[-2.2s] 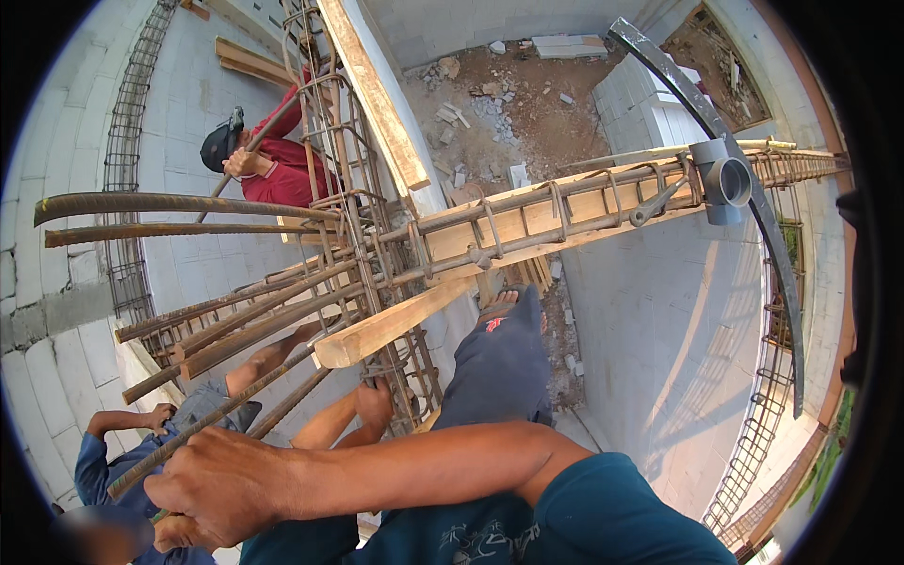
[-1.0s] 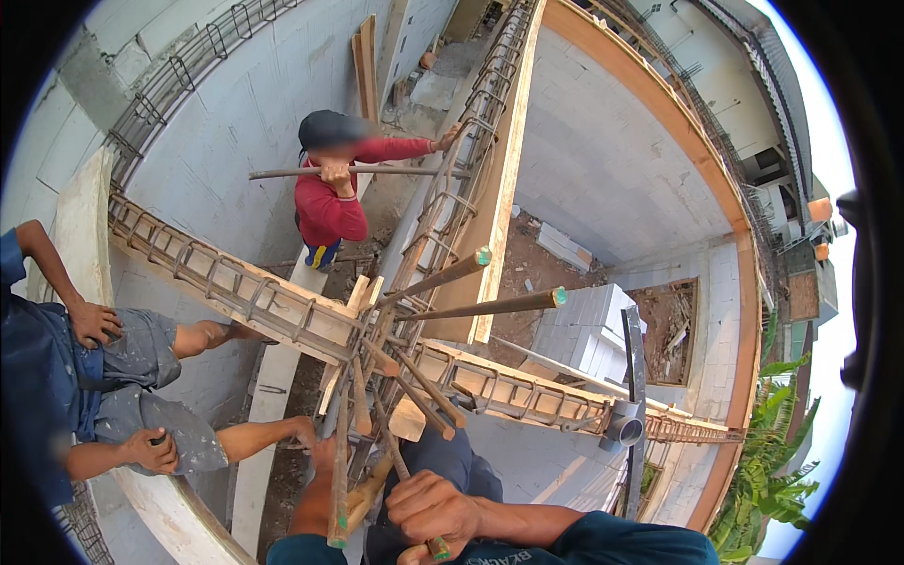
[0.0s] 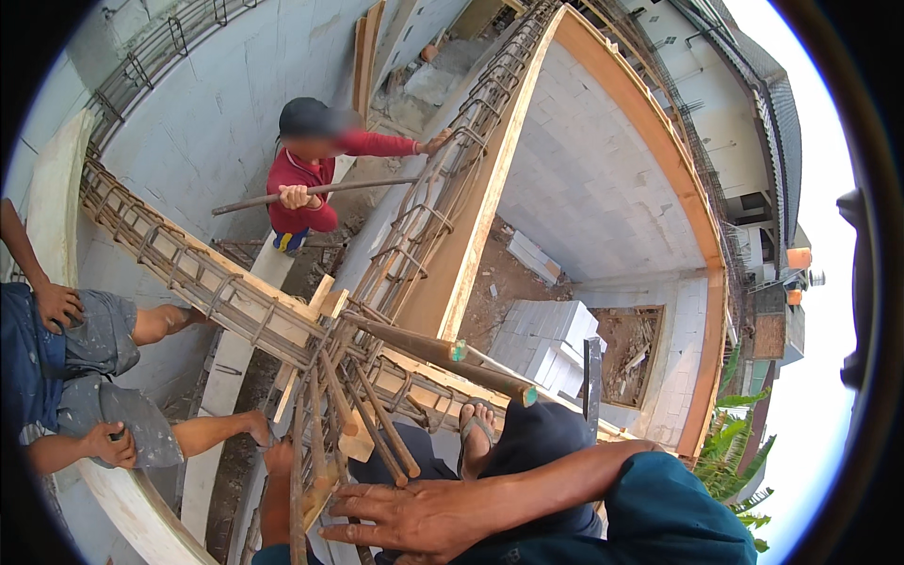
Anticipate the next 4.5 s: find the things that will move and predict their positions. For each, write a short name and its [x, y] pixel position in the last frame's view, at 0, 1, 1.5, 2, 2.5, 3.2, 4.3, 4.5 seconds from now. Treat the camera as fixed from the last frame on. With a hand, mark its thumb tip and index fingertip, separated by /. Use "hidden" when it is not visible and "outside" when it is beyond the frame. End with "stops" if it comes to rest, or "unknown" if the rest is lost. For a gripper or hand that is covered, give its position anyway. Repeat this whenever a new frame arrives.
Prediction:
left hand: [293, 448]/[287, 438] [239, 471]/[221, 457] outside/[241, 506] outside/[214, 504] [222, 561]/[247, 510] outside/[260, 512] outside/[280, 516] [239, 554]/[279, 529]
right hand: outside/[337, 532] [452, 354]/[390, 375] [420, 360]/[376, 374] [458, 252]/[471, 230] [431, 300]/[440, 303] [430, 281]/[434, 256] [453, 268]/[490, 254] [453, 268]/[489, 255]

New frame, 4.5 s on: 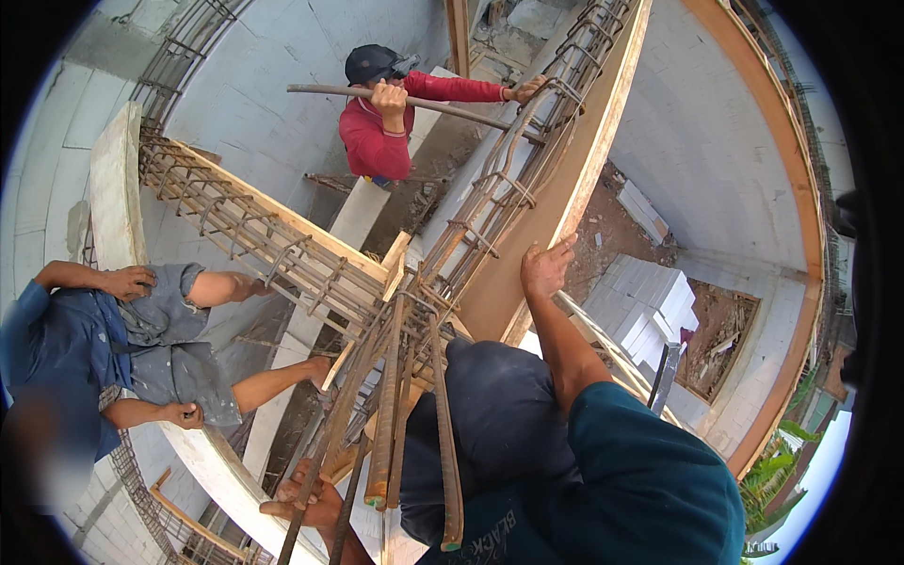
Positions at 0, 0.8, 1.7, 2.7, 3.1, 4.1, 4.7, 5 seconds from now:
left hand: [262, 510]/[301, 495] [246, 495]/[282, 504] [237, 498]/[273, 503] [237, 495]/[262, 494] [234, 495]/[263, 494] [244, 503]/[279, 500] [230, 446]/[266, 454] [235, 439]/[269, 448]
right hand: [535, 246]/[578, 237] [525, 244]/[568, 231] [531, 254]/[543, 239] [540, 257]/[536, 244] [509, 296]/[502, 285] [516, 302]/[505, 291] [498, 297]/[494, 292] [498, 300]/[497, 292]

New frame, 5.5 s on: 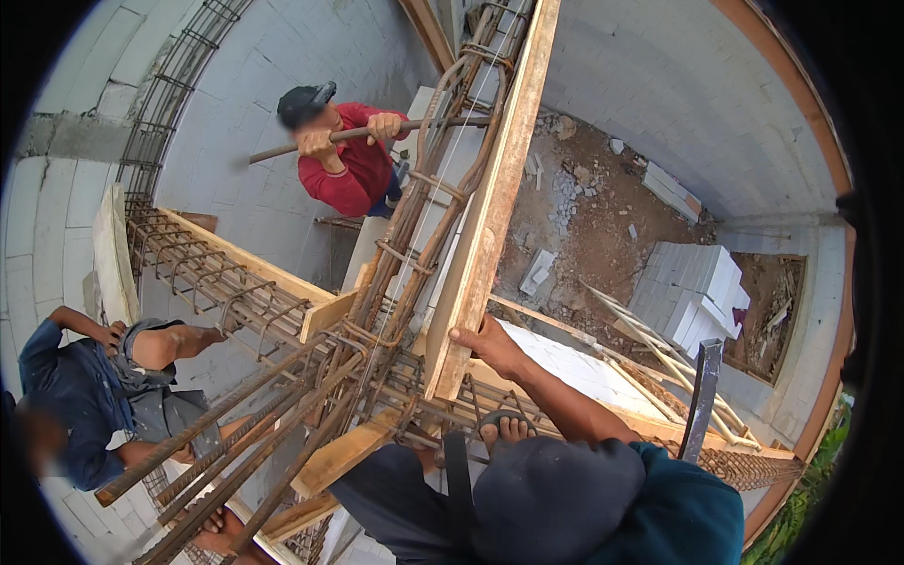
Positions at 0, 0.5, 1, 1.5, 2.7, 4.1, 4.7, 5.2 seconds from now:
left hand: [172, 515]/[194, 525] [178, 525]/[204, 534] [177, 525]/[204, 535] [177, 528]/[208, 537] [181, 529]/[208, 534] [188, 534]/[210, 537] [188, 540]/[205, 530] [188, 533]/[209, 537]
right hand: [449, 331]/[452, 310] [462, 334]/[464, 317] [464, 337]/[464, 320] [462, 337]/[467, 320] [466, 337]/[467, 317] [469, 340]/[471, 322] [472, 338]/[475, 314] [479, 334]/[474, 319]

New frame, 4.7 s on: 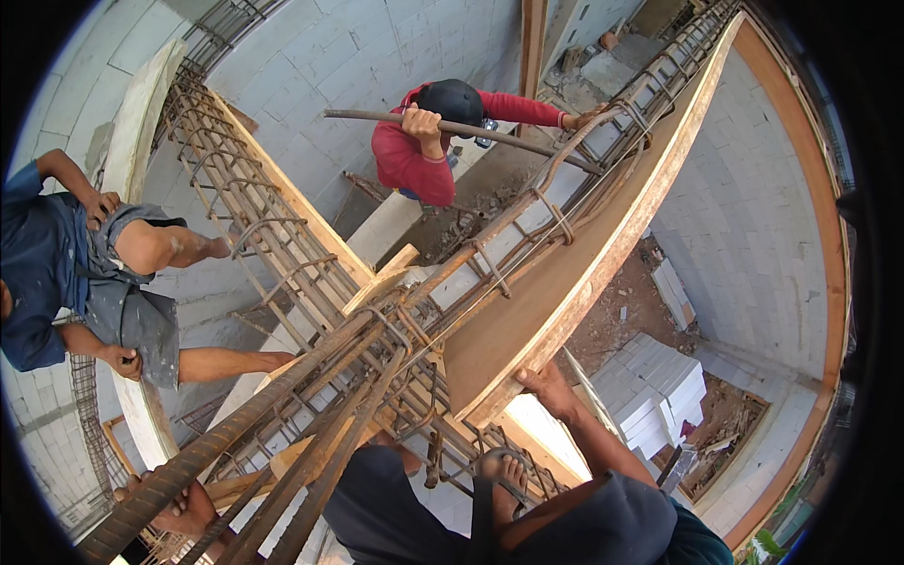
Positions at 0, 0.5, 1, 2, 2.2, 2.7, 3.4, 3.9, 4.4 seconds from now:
left hand: [122, 495]/[147, 491] [123, 486]/[149, 499] [108, 480]/[140, 500] [106, 467]/[129, 472] [107, 467]/[131, 471] [99, 470]/[138, 485] [104, 474]/[136, 483] [117, 467]/[143, 474] [116, 484]/[151, 498]
right hand: [518, 374]/[516, 347] [529, 374]/[512, 352] [483, 387]/[491, 357] [488, 408]/[494, 363] [488, 410]/[493, 369] [492, 406]/[495, 366] [494, 408]/[499, 362] [497, 404]/[495, 370] [495, 396]/[531, 354]

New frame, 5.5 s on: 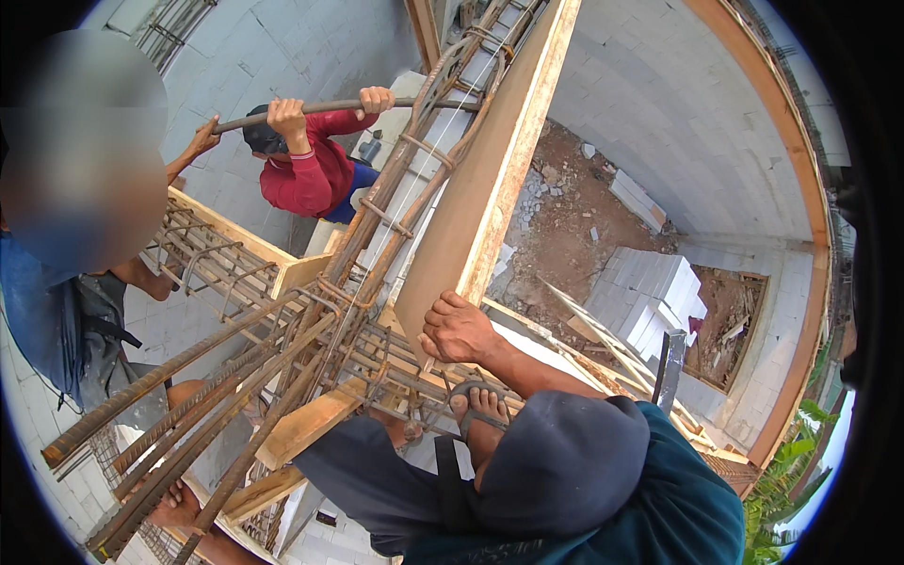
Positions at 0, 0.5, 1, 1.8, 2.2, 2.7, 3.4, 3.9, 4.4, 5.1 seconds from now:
left hand: [124, 490]/[150, 493] [126, 497]/[158, 499] [127, 496]/[158, 499] [123, 495]/[156, 500] [129, 495]/[156, 498] [137, 498]/[166, 503] [132, 505]/[173, 511] [132, 497]/[156, 495] [133, 497]/[164, 503] [130, 489]/[155, 491]

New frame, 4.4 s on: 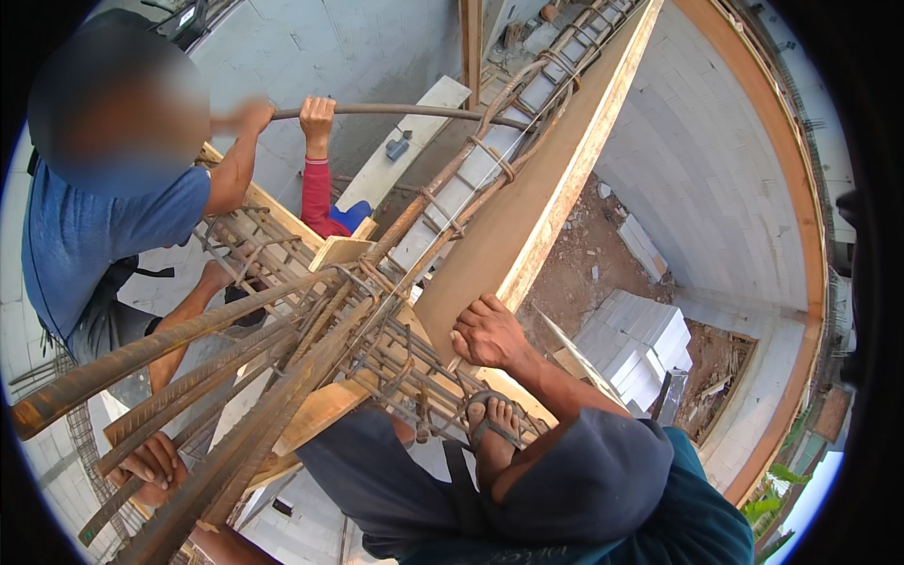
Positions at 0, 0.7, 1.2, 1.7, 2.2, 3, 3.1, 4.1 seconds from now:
left hand: [108, 462]/[144, 475] [104, 452]/[133, 458] [101, 446]/[133, 452] [105, 450]/[131, 470] [112, 470]/[138, 483] [105, 463]/[143, 484] stops

